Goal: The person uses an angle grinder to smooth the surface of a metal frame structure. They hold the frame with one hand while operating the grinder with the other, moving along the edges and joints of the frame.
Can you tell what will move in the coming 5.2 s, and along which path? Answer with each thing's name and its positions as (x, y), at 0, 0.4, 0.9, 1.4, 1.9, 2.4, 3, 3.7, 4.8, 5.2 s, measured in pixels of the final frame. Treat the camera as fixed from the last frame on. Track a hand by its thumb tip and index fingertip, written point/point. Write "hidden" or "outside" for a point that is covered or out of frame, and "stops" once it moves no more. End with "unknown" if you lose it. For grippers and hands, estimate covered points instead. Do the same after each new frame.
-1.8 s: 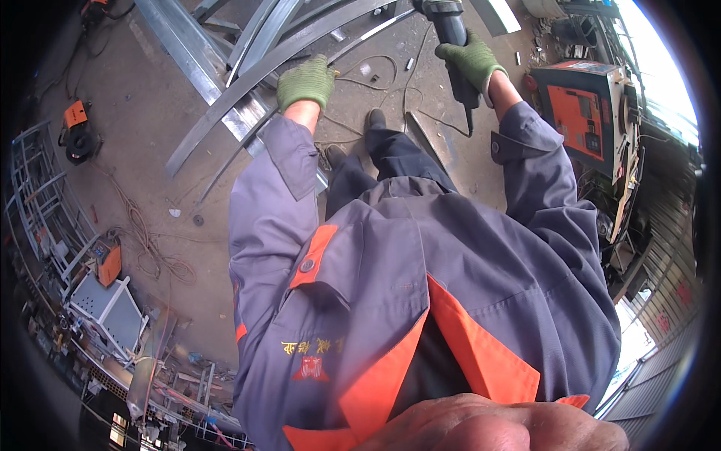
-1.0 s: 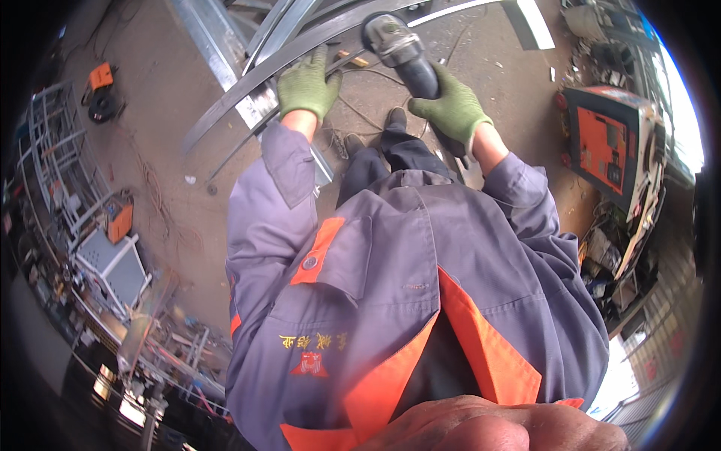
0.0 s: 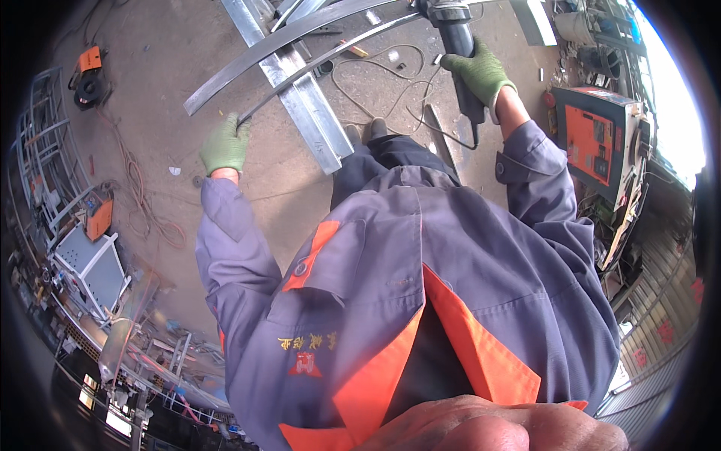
angle grinder: (457, 43) (416, 62) (340, 96) (364, 86) (369, 82) (346, 104) (323, 118) (278, 148) (256, 164) (252, 168)
curved flat metal strip: (363, 37) (351, 40) (357, 40) (322, 64) (322, 64) (294, 74) (292, 90) (307, 74) (303, 85) (299, 87)
left hand: (248, 121)/(236, 120) (245, 121)/(233, 120) (250, 121)/(239, 123) (258, 119)/(250, 122) (258, 120)/(250, 121) (241, 128)/(232, 113) (254, 134)/(251, 122) stops
right hand: (436, 63)/(452, 43) (412, 88)/(422, 57) (359, 133)/(360, 94) (347, 118)/(373, 85) (347, 113)/(375, 88) (331, 132)/(361, 96) (302, 151)/(334, 117) (270, 186)/(299, 140) (245, 204)/(271, 155) (246, 205)/(272, 156)

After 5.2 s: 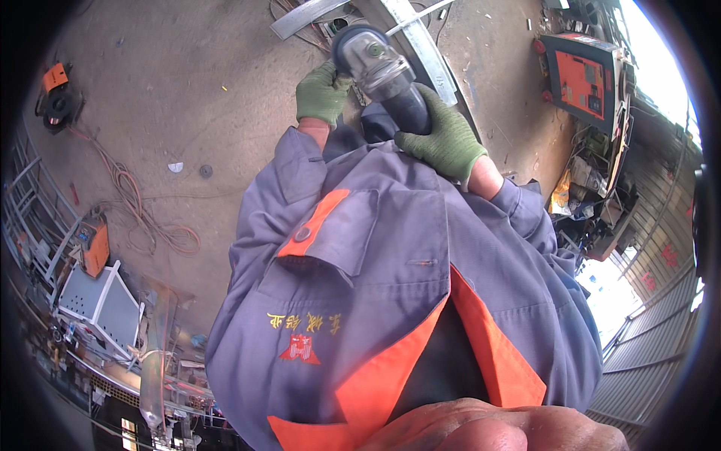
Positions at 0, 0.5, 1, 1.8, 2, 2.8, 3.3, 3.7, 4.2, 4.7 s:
angle grinder: (397, 96) (498, 46) (492, 89) (466, 52) (517, 34) (472, 43) (485, 31) (525, 14) stops
curved flat metal strip: (406, 24) (399, 13) (410, 7) (386, 37) (421, 17) (411, 27) (417, 18) (440, 0) (441, 0) outside
left hand: (351, 73)/(343, 60) (344, 68)/(335, 66) (336, 66)/(326, 33) (351, 80)/(345, 67) (349, 83)/(344, 69) (354, 83)/(348, 70) (346, 87)/(344, 72) (341, 91)/(339, 75) stops
right hand: (400, 137)/(412, 85) (483, 63)/(490, 56) (487, 117)/(487, 89) (473, 84)/(468, 52) (505, 45)/(506, 30) (486, 74)/(488, 43) (498, 57)/(493, 30) (523, 30)/(522, 14) (523, 16)/(524, 2) (529, 22)/(528, 6)

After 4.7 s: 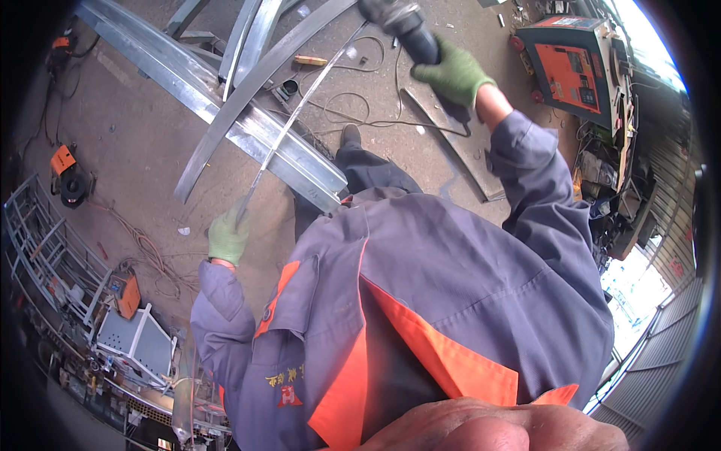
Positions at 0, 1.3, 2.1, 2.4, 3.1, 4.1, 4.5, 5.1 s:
angle grinder: (419, 45) (471, 12) (359, 118) (401, 64) (446, 13) (327, 156) (336, 147) (358, 107)
curved flat metal strip: (333, 61) (338, 56) (303, 107) (317, 85) (331, 69) (281, 141) (286, 135) (298, 116)
left hand: (246, 216)/(244, 200) (245, 217)/(242, 206) (251, 209)/(248, 194) (253, 206)/(249, 191) (250, 211)/(247, 196) (256, 201)/(252, 186) stops
right hand: (419, 65)/(424, 35) (454, 17)/outside (368, 153)/(370, 104) (392, 96)/(406, 63) (429, 28)/(443, 17) (333, 192)/(341, 147) (336, 181)/(348, 132) (347, 144)/(367, 107)

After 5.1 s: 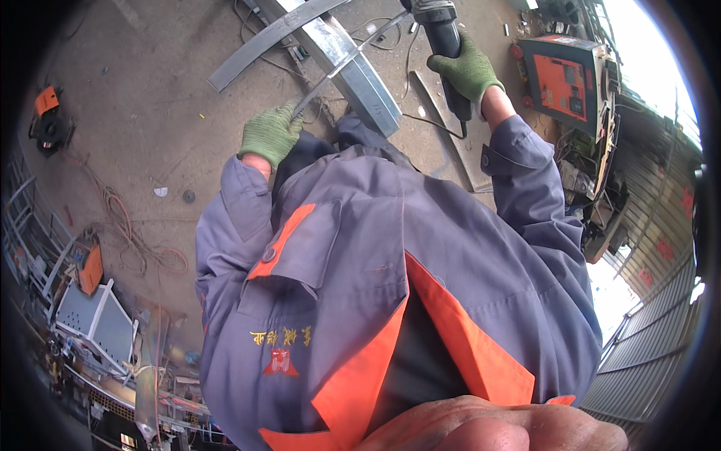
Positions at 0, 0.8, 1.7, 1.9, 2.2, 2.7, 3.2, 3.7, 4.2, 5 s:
angle grinder: (443, 39) (473, 22) (371, 108) (382, 101) (360, 121) (365, 117) (356, 125) (339, 139) (408, 75) (449, 114)
curved flat metal strip: (370, 39) (383, 29) (368, 35) (331, 77) (367, 41) (368, 38) (365, 42) (360, 51) (348, 59) (365, 38)
left hand: (301, 116)/(295, 103) (301, 114)/(297, 100) (310, 104)/(306, 94) (313, 104)/(308, 93) (315, 102)/(310, 93) (316, 103)/(308, 94) (316, 107)/(309, 99) (313, 106)/(306, 104) (316, 106)/(307, 95) (302, 108)/(311, 112)
right hand: (431, 65)/(443, 45) (450, 37)/(463, 23) (378, 145)/(388, 101) (376, 142)/(391, 101) (365, 155)/(377, 110) (357, 159)/(376, 110) (350, 172)/(368, 121) (340, 181)/(358, 125) (388, 104)/(408, 82) (446, 145)/(445, 112)

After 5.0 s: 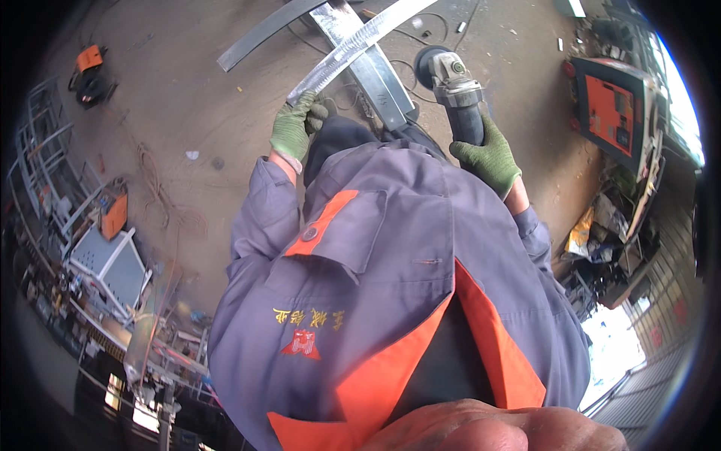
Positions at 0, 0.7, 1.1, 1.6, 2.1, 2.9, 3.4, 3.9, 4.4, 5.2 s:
angle grinder: (463, 113) (384, 77) (359, 104) (363, 102) (538, 17) (577, 89) (508, 9) outside outside outside
curved flat metal strip: (381, 25) (386, 19) (382, 29) (391, 20) outside outside outside outside outside outside
left hand: (309, 91)/(320, 96) (285, 102)/(296, 100) (294, 102)/(305, 99) (296, 101)/(307, 98) (276, 101)/(284, 100) (410, 16)/(386, 6) (412, 20)/(393, 18) (412, 29)/(396, 26) (407, 30)/(394, 28) (407, 30)/(391, 24)
right hand: (454, 146)/(462, 111) (393, 109)/(399, 74) (375, 134)/(384, 95) (374, 136)/(384, 98) (524, 18)/(526, 18) (575, 106)/(562, 84) (529, 38)/(513, 12) (564, 1)/outside (562, 10)/outside outside

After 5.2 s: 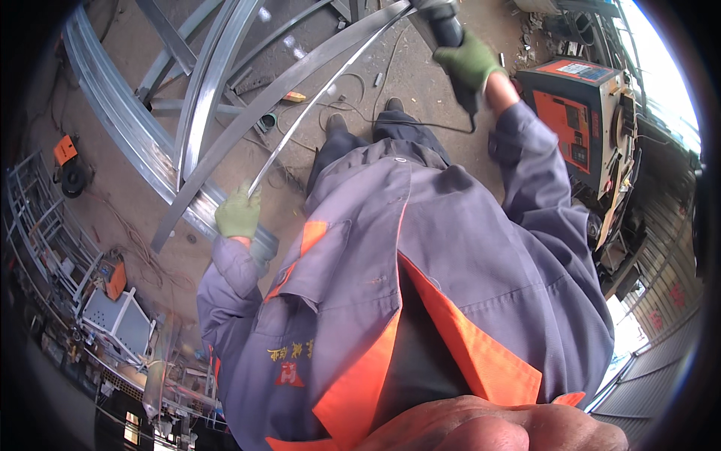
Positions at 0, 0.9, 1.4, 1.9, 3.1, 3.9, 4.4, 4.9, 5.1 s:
angle grinder: (448, 36) (503, 47) (495, 80) (478, 77) (494, 60) (433, 94) (472, 69) (487, 57) (507, 54)
curved flat metal strip: (336, 77) (371, 48) (384, 75) (400, 66) (405, 64) (370, 87) (404, 58) (408, 55) (411, 53)
left hand: (257, 191)/(248, 182) (342, 94)/(320, 71) (343, 119)/(335, 113) (345, 116)/(339, 114) (343, 118)/(337, 114) (346, 115)/(337, 113) (337, 119)/(330, 114) (330, 126)/(324, 120) (328, 127)/(323, 120)
right hand: (434, 55)/(447, 39) (500, 66)/(493, 46) (490, 100)/(489, 76) (475, 96)/(481, 75) (481, 73)/(491, 61) (445, 123)/(448, 89) (473, 95)/(477, 73) (489, 74)/(494, 57) (500, 68)/(505, 54)

